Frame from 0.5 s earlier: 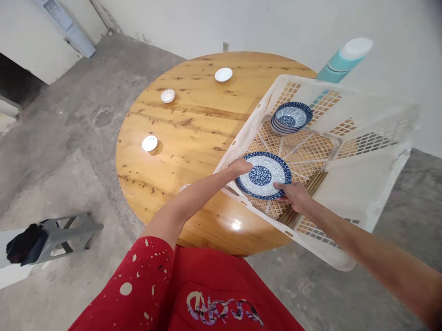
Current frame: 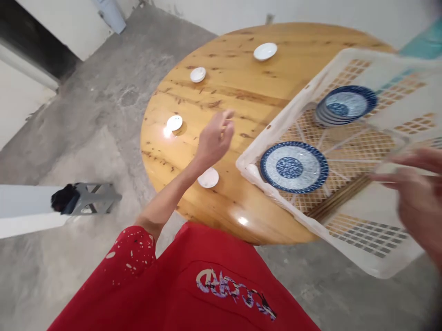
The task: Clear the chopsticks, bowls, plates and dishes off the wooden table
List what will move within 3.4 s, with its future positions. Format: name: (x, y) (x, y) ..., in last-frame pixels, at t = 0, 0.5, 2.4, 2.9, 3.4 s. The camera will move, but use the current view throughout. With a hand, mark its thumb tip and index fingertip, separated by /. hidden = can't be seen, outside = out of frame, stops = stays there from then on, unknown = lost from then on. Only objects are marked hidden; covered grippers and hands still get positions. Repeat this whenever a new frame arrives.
small white dish: (209, 178) (209, 178) (207, 178) (186, 161) (166, 144)
left hand: (230, 124)/(235, 117) (188, 204)/(193, 204) (141, 161)/(146, 164) (127, 136)/(133, 140) (126, 121)/(132, 124)

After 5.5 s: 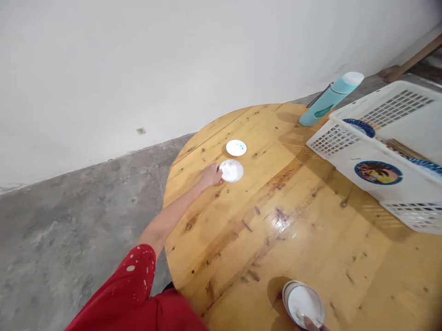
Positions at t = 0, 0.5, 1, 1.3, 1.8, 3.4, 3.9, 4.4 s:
small white dish: hidden hidden (304, 301) (299, 296) (297, 292) hidden hidden hidden
small white dish: (231, 170) (236, 144) (240, 143) (241, 152) (291, 260) (294, 300) (270, 328) outside
small white dish: (236, 147) (236, 147) (240, 146) (238, 155) (287, 262) hidden hidden hidden
left hand: (219, 172)/(222, 174) (227, 147)/(227, 147) (231, 147)/(231, 148) (235, 152)/(238, 152) (272, 246)/(277, 247) (288, 283)/(283, 274) (279, 307)/(270, 294) outside

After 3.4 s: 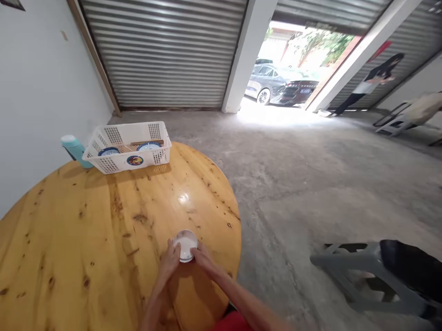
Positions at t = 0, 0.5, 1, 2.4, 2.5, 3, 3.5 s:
small white dish: (185, 246) (189, 277) (280, 283) (255, 152) (247, 146) (222, 132) (198, 123)
left hand: (177, 244)/(176, 243) (176, 265)/(180, 263) (278, 275)/(269, 273) (257, 151)/(252, 152) (250, 146)/(244, 146) (224, 129)/(220, 133) (199, 120)/(197, 125)

